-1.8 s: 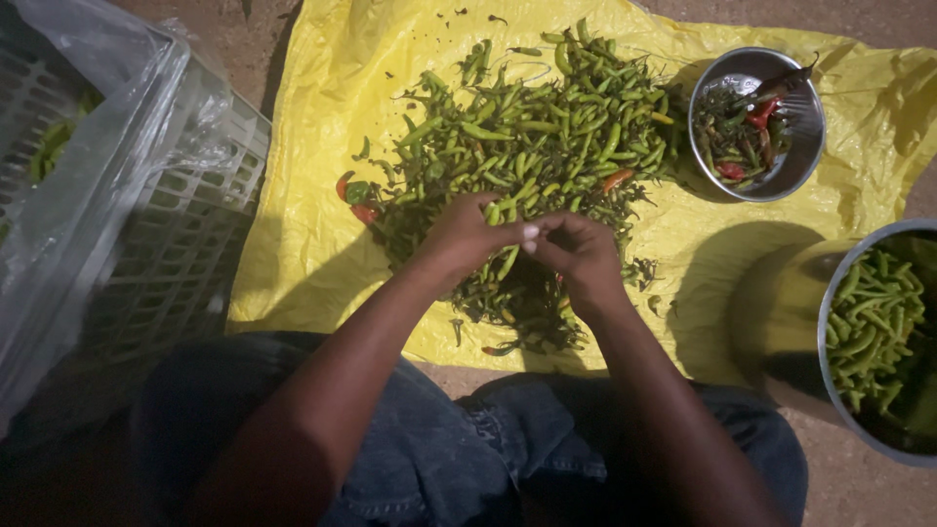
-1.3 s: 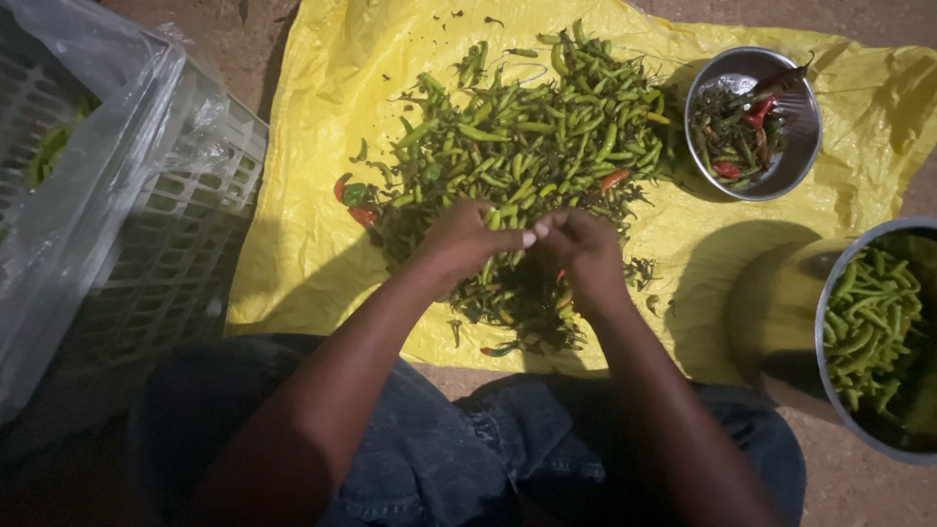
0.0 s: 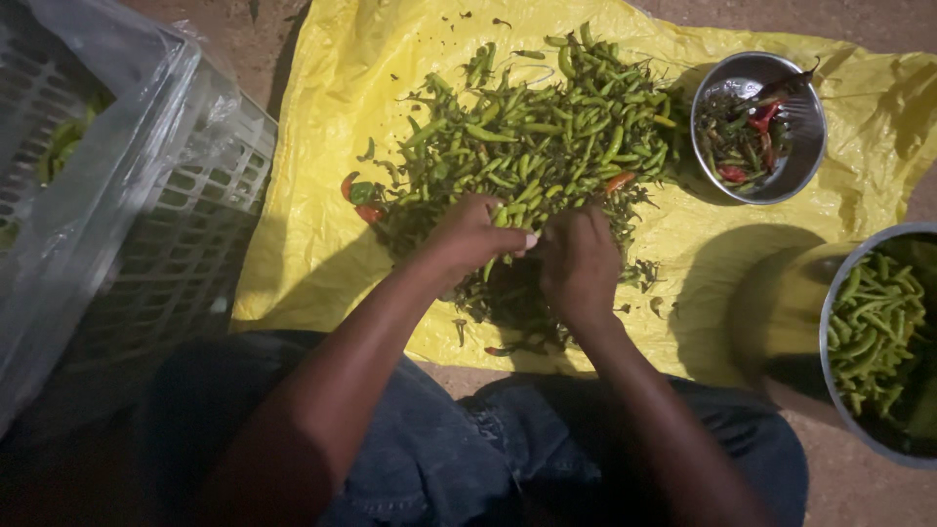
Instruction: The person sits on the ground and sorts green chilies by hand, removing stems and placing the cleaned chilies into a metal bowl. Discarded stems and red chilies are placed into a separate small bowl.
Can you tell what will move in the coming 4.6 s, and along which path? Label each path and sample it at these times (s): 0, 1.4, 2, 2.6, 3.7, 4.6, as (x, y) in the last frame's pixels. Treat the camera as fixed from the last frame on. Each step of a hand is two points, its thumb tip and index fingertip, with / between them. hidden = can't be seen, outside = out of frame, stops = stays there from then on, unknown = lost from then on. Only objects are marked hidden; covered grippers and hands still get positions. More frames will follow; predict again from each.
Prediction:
handful of green chilies: (505, 227) (513, 233) (511, 230) (505, 231) (539, 266) hidden
left hand: (530, 242)/(525, 235) (534, 262)/(528, 241) (533, 256)/(506, 211) (529, 244)/(517, 234) (534, 193)/(539, 223) (469, 150)/(473, 163)
right hand: (551, 235)/(557, 226) (544, 236)/(544, 235) (556, 224)/(554, 219) (575, 212)/(581, 223) (567, 223)/(522, 224) (905, 324)/(925, 323)

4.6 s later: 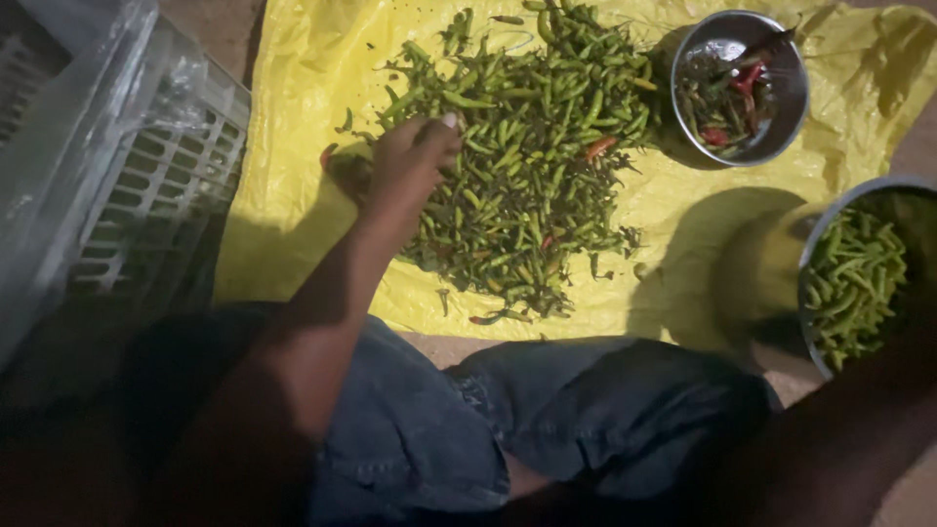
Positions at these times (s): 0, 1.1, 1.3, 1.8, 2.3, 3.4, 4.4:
left hand: (451, 121)/(457, 136) (453, 199)/(391, 116) (450, 223)/(389, 127) (486, 220)/(443, 104) (517, 178)/(465, 141) (485, 144)/(501, 124) (499, 149)/(500, 102)
right hand: (893, 289)/(913, 288) (551, 235)/(576, 187) (563, 220)/(614, 174) (556, 176)/(559, 178) (581, 180)/(575, 145) (562, 186)/(565, 163) (594, 176)/(576, 162)

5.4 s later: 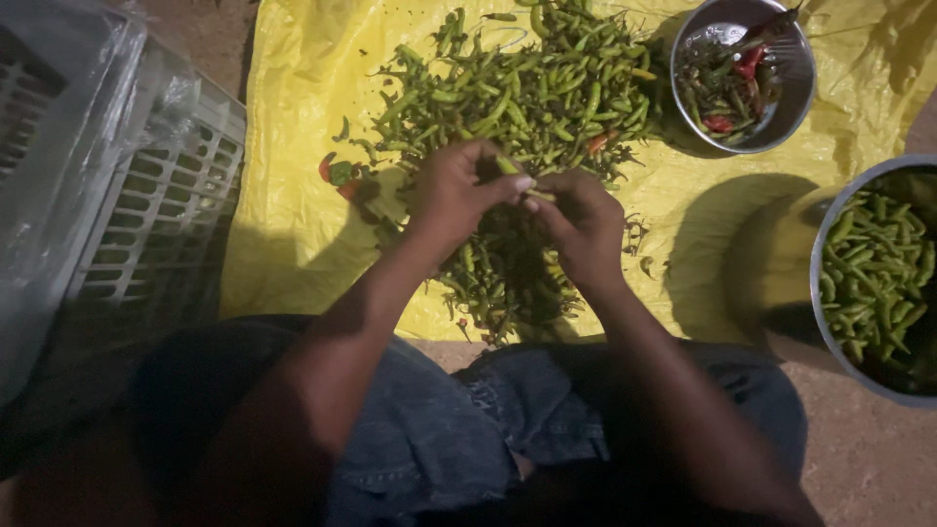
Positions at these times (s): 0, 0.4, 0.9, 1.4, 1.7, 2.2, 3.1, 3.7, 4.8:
handful of green chilies: (511, 171) (506, 174) (493, 164) (497, 189) (500, 185) (506, 197) (483, 177) (485, 179) (511, 202)
left hand: (526, 178)/(518, 169) (527, 181)/(510, 189) (512, 162)/(508, 160) (527, 207)/(534, 185) (536, 202)/(542, 184) (535, 213)/(533, 212) (519, 187)/(515, 175) (519, 175)/(509, 186) (535, 213)/(535, 202)
right hand: (533, 204)/(540, 189) (533, 200)/(539, 190) (598, 158)/(582, 167) (575, 170)/(573, 169) (554, 187)/(553, 188) (541, 206)/(539, 200) (522, 222)/(534, 220) (545, 198)/(549, 204) (545, 203)/(545, 197)

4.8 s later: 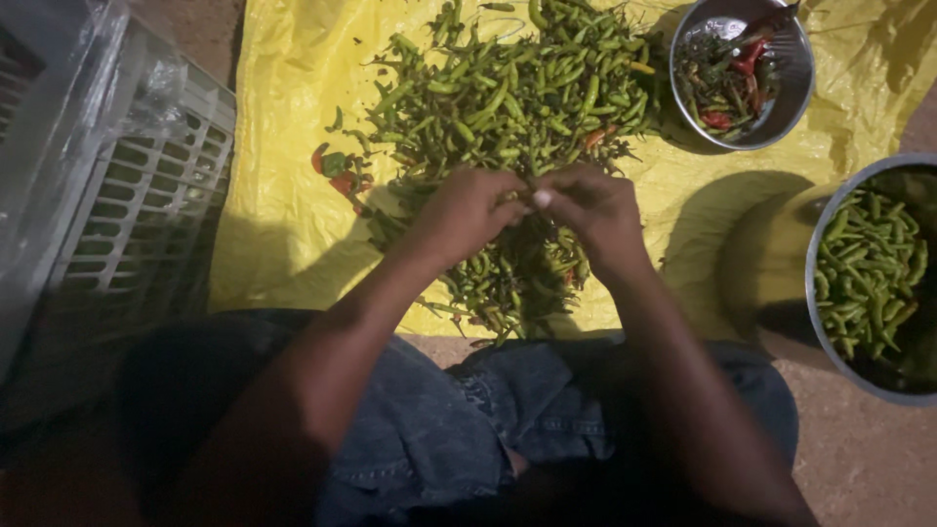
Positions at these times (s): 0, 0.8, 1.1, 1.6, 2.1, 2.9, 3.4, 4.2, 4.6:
handful of green chilies: (507, 196) (518, 200) (478, 144) (472, 157) (499, 186) (471, 157) (489, 173) (504, 180) (468, 154)
left hand: (531, 207)/(531, 197) (537, 209)/(528, 206) (491, 154)/(497, 125) (496, 166)/(493, 156) (514, 205)/(511, 200) (502, 172)/(491, 165) (518, 179)/(530, 170) (538, 193)/(537, 179) (495, 151)/(481, 140)
right hand: (541, 198)/(541, 191) (587, 161)/(605, 176) (567, 186)/(575, 178) (511, 211)/(513, 193) (541, 192)/(537, 186) (529, 218)/(536, 205) (538, 193)/(535, 190) (554, 194)/(568, 187) (533, 204)/(531, 192)

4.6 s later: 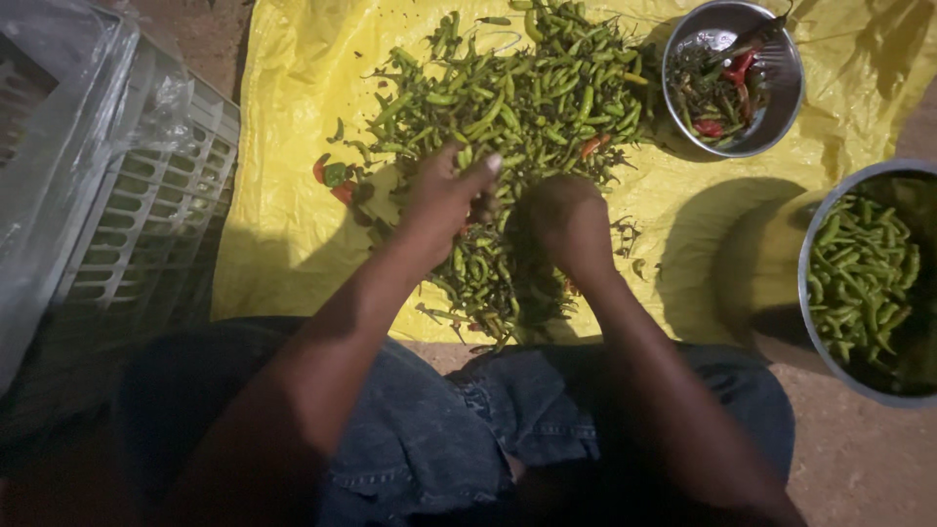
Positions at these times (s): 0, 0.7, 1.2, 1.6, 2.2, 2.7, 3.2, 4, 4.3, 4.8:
handful of green chilies: (467, 162) (486, 184) (474, 166) (479, 167) (464, 166) (461, 170) (486, 179) stops
left hand: (493, 160)/(480, 149) (515, 189)/(509, 186) (501, 166)/(495, 170) (506, 174)/(494, 161) (473, 143)/(474, 138) (485, 156)/(478, 166) (515, 193)/(507, 186) (516, 207)/(508, 196) (510, 204)/(498, 191) (509, 199)/(502, 187)
right hand: (532, 211)/(530, 199) (514, 215)/(510, 205) (516, 217)/(509, 215) (536, 194)/(528, 216) (511, 224)/(508, 209) (492, 232)/(503, 228) (521, 206)/(525, 205) (513, 207)/(515, 208) (512, 207)/(513, 209) (518, 201)/(515, 208)

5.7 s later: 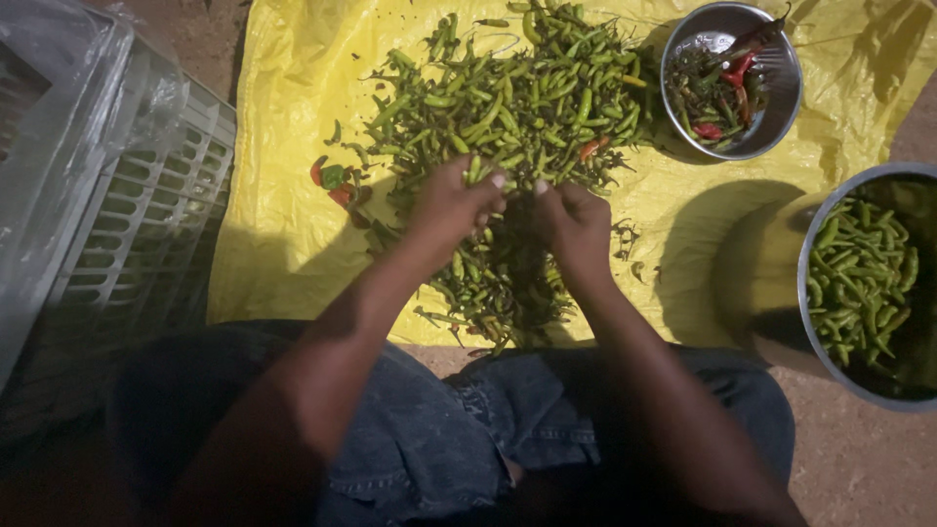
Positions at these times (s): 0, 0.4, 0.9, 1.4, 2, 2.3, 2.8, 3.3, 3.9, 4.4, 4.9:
handful of green chilies: (476, 173) (464, 193) (462, 181) (493, 197) (512, 193) (523, 192) (598, 154) (882, 212) hidden hidden hidden
left hand: (504, 176)/(501, 177) (478, 159)/(493, 154) (437, 117)/(491, 147) (460, 131)/(515, 162) (463, 147)/(530, 183) (462, 155)/(508, 190) (459, 145)/(531, 167) (477, 150)/(499, 170) (503, 179)/(498, 170) (481, 233)/(490, 224) (498, 239)/(492, 228)
right hand: (543, 185)/(542, 218) (535, 194)/(534, 203) (536, 190)/(544, 195) (519, 205)/(526, 186) (508, 210)/(521, 178) (512, 206)/(531, 195) (586, 168)/(582, 166) (920, 166)/outside (753, 139)/(881, 125) (532, 238)/(541, 201) (624, 140)/(668, 102)

